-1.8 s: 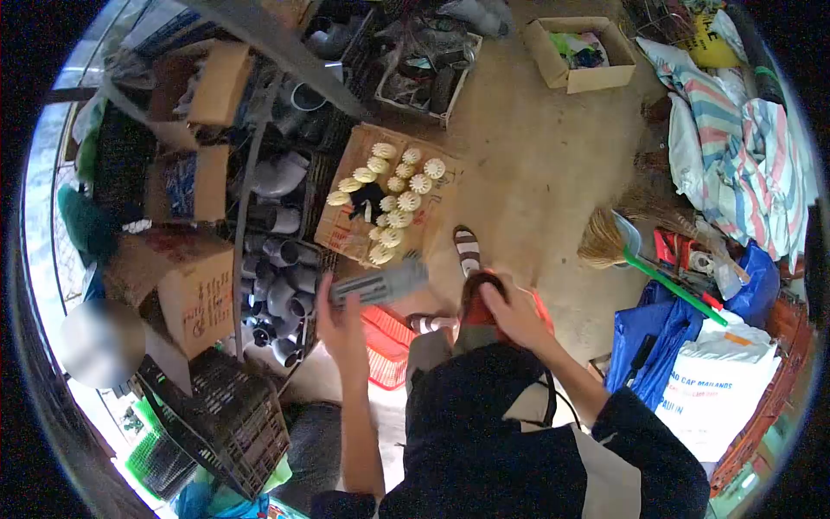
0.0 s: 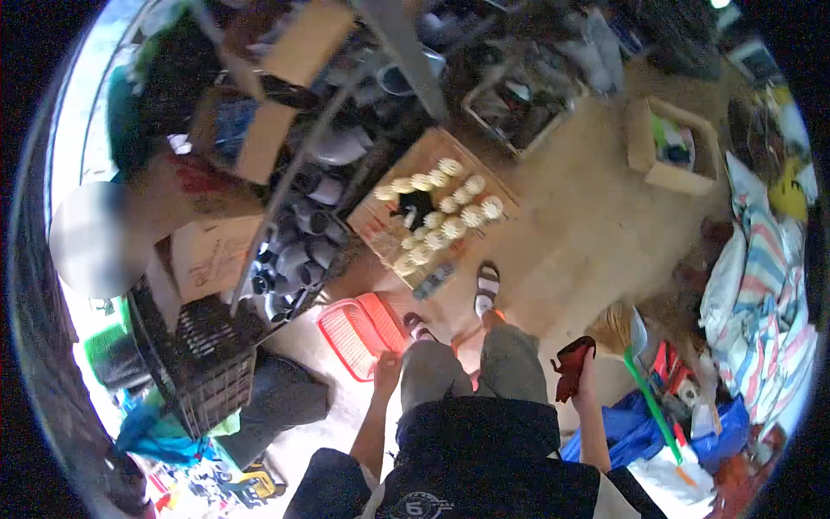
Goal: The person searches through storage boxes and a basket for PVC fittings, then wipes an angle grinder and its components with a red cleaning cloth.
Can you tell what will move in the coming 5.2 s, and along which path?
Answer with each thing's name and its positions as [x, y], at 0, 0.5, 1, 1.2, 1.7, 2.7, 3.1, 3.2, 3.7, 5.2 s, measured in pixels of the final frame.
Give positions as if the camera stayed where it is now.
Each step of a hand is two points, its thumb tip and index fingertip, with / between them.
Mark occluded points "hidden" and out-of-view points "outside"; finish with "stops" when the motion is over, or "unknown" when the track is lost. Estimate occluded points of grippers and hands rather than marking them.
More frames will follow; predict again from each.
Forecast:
red cleaning cloth: [572, 366] [486, 367] [356, 406] [345, 412] [399, 433] [292, 387] [287, 394] [290, 393] [228, 432] [193, 461]
grey slotted PVC foot valve: hidden hidden hidden hidden hidden [221, 454] [241, 446] [237, 446] [237, 445] [234, 473]
left hand: [398, 357]/[395, 356] [305, 428]/[299, 413] [151, 405]/[146, 397] [157, 350]/[154, 341] [182, 274]/[189, 272] [218, 466]/[222, 438] [230, 457]/[249, 431] [226, 456]/[246, 431] [228, 453]/[229, 425] [279, 488]/[277, 472]
right hand: [590, 349]/[570, 353] [503, 338]/[475, 345] [343, 385]/[331, 387] [343, 401]/[332, 404] [415, 438]/[390, 413] [289, 366]/[271, 375] [286, 366]/[261, 371] [287, 374]/[269, 364] [216, 432]/[211, 400] [193, 470]/[189, 451]

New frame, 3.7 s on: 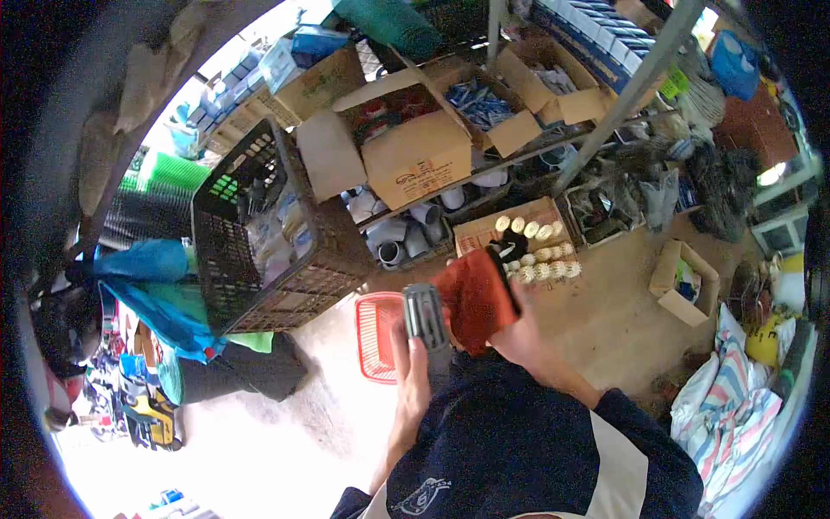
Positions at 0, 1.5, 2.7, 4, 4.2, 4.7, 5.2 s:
red cleaning cloth: [476, 298] [436, 309] [443, 372] [402, 353] [364, 389] [351, 393] [367, 362]
grey slotted PVC foot valve: [428, 331] [444, 354] [410, 387] [354, 367] [336, 363] [321, 362] [330, 350]
left hand: [416, 336]/[414, 309] [473, 388]/[464, 374] [399, 406]/[387, 387] [321, 365]/[357, 346] [320, 365]/[353, 338] [306, 370]/[322, 341] [323, 377]/[324, 343]
right hand: [487, 286]/[459, 264] [427, 322]/[419, 299] [415, 381]/[410, 348] [413, 357]/[384, 333] [373, 425]/[344, 379] [352, 405]/[332, 348] [352, 368]/[348, 312]

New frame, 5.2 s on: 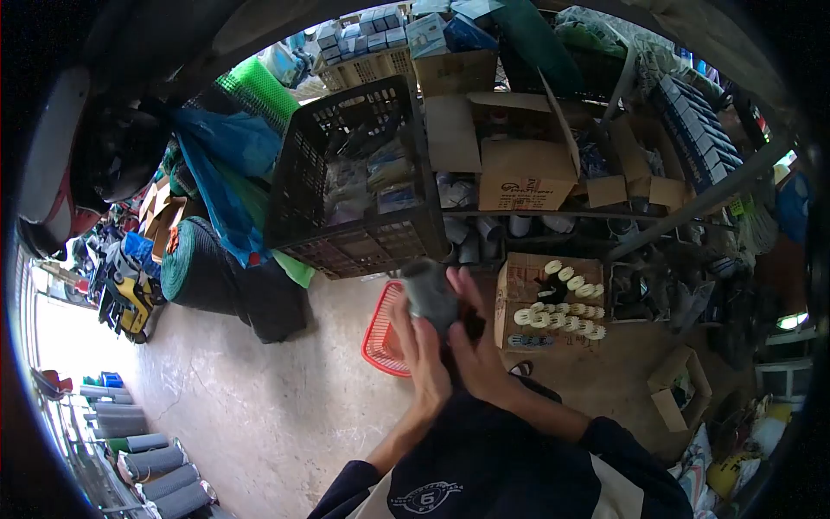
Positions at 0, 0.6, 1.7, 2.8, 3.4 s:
red cleaning cloth: [468, 322] [464, 303] [454, 294] [456, 326] [479, 308]
grey slotted PVC foot valve: [432, 298] [438, 309] [448, 325] [424, 300] [452, 305]
left hand: [415, 321]/[416, 292] [414, 325]/[415, 294] [438, 330]/[437, 300] [404, 304]/[428, 293] [451, 326]/[439, 298]
right hand: [454, 321]/[467, 269] [447, 308]/[465, 256] [454, 300]/[473, 248] [441, 346]/[459, 291] [470, 306]/[482, 259]

